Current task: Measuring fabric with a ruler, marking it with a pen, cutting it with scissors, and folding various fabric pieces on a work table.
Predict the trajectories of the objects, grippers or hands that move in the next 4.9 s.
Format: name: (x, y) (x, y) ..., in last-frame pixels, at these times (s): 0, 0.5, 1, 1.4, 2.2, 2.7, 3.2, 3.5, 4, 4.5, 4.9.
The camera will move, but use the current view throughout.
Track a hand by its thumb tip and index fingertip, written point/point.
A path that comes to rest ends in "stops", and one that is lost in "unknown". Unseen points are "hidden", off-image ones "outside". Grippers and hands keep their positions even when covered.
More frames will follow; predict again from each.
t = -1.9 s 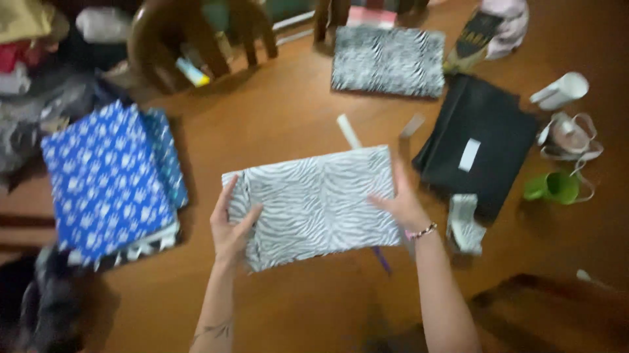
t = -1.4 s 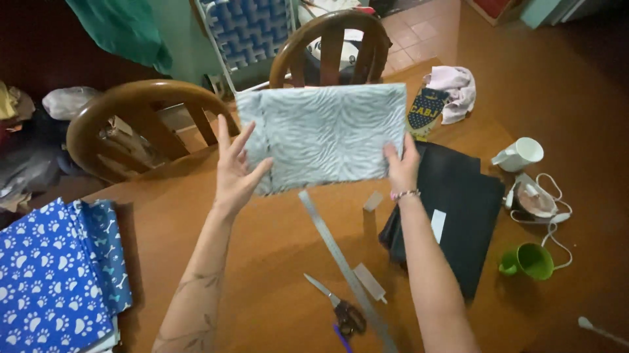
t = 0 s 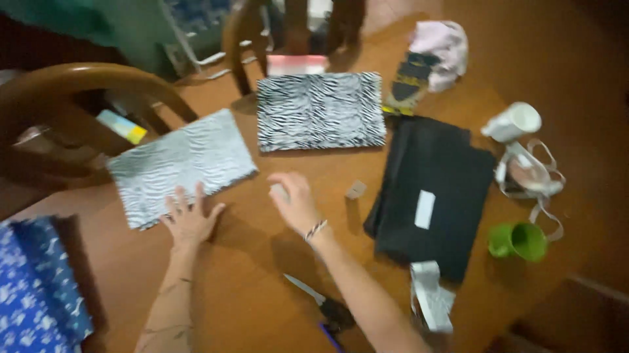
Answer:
black-and-white folded zebra-print fabric stack: (320, 111) (320, 111) (320, 111) (320, 115) (308, 111) (496, 152) (428, 191) (431, 186) stops
small white paper strip: (425, 209) (425, 209) (425, 209) (425, 209) (424, 196) (464, 220) (514, 250) (424, 202) (423, 207) (426, 213) (426, 213)
left hand: (223, 205)/(200, 187) (234, 263)/(211, 238) (235, 336)/(217, 315) (238, 345)/(226, 334) (308, 126)/(297, 122) (462, 155)/(456, 135) (410, 178)/(395, 155) (415, 191)/(417, 161) outside/(348, 337) outside/(335, 345) outside
right hand: (273, 193)/(270, 180) (427, 243)/(436, 231) (407, 216)/(429, 204) (364, 127)/(386, 130) (409, 192)/(433, 186) (459, 234)/(471, 231) (525, 253)/(521, 251) (422, 203)/(438, 198) (429, 206)/(424, 198) (343, 279)/(342, 274) (215, 246)/(215, 222)

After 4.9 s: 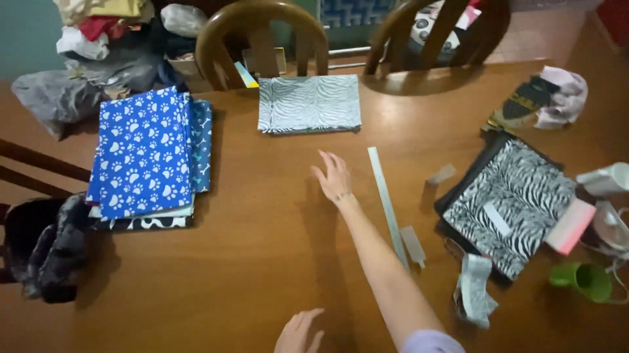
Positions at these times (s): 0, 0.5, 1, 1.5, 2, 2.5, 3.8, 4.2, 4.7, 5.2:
pale folded zebra-print fabric: (309, 103) (370, 103) (416, 99) stops
blue paw-print fabric: (143, 152) (143, 152) (143, 152) (143, 152) (135, 147) (215, 257) (215, 270) (244, 254) (237, 265) (240, 260)
left hand: (319, 333)/(322, 310) (298, 288)/(296, 271) (303, 277)/(301, 261) (209, 197)/(180, 178) (149, 185)/(157, 192) (232, 328)/(237, 319) (125, 285)/(111, 281) (149, 318)/(150, 315) (143, 334)/(138, 333) (184, 321)/(171, 308)
right hand: (315, 167)/(320, 151) (354, 130)/(372, 118) (386, 128)/(401, 118) (315, 288)/(313, 283) (288, 289)/(289, 282) (248, 250)/(256, 248) (347, 299)/(360, 298) (349, 310)/(356, 314) (351, 326)/(356, 336) (380, 299)/(385, 297)

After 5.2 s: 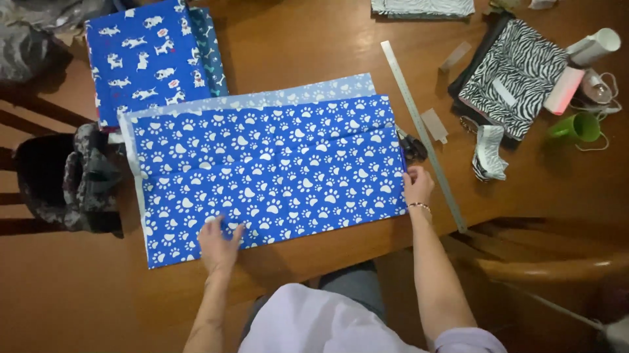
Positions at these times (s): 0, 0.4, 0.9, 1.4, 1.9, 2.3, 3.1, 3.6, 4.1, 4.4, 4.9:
blue paw-print fabric: (267, 172) (276, 170) (275, 171) (286, 185) (290, 186) (292, 186) (273, 185) (264, 155) (272, 141) (308, 99) (312, 147)
left hand: (240, 225)/(223, 218) (272, 236)/(252, 191) (275, 244)/(256, 195) (265, 152)/(256, 134) (241, 145)/(232, 139) (241, 143)/(233, 138) (260, 138)/(257, 137) (230, 106)/(225, 90) (198, 120)/(191, 88) (176, 154)/(149, 129) (249, 147)/(234, 134)
right hand: (403, 174)/(409, 171) (406, 137)/(411, 135) (370, 113)/(369, 108) (342, 126)/(340, 118) (341, 124)/(347, 118) (353, 113)/(358, 103) (331, 230)/(331, 242) (321, 196)/(317, 194) (343, 122)/(358, 107) (407, 105)/(424, 61) (370, 127)/(374, 130)

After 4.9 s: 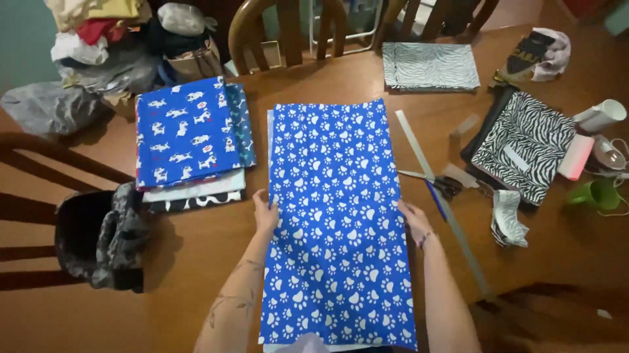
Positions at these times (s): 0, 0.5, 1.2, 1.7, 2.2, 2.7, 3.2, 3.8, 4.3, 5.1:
blue paw-print fabric: (336, 211) (332, 199) (334, 202) (334, 198) (333, 197) (334, 197) (333, 199) (331, 194) (320, 202) (327, 195)
left hand: (276, 204)/(264, 190) (274, 195)/(267, 199) (278, 204)/(264, 190) (277, 203)/(274, 191) (279, 187)/(273, 191) (274, 188)/(266, 193) (275, 189)/(267, 193) (269, 195)/(266, 192) (266, 200)/(260, 195) (316, 217)/(302, 194)
right hand: (394, 198)/(397, 201) (394, 210)/(400, 208) (396, 207)/(403, 206) (387, 222)/(402, 218) (388, 221)/(401, 219) (396, 216)/(400, 222) (401, 213)/(404, 222) (381, 214)/(387, 203) (333, 193)/(348, 173) (385, 186)/(392, 175)

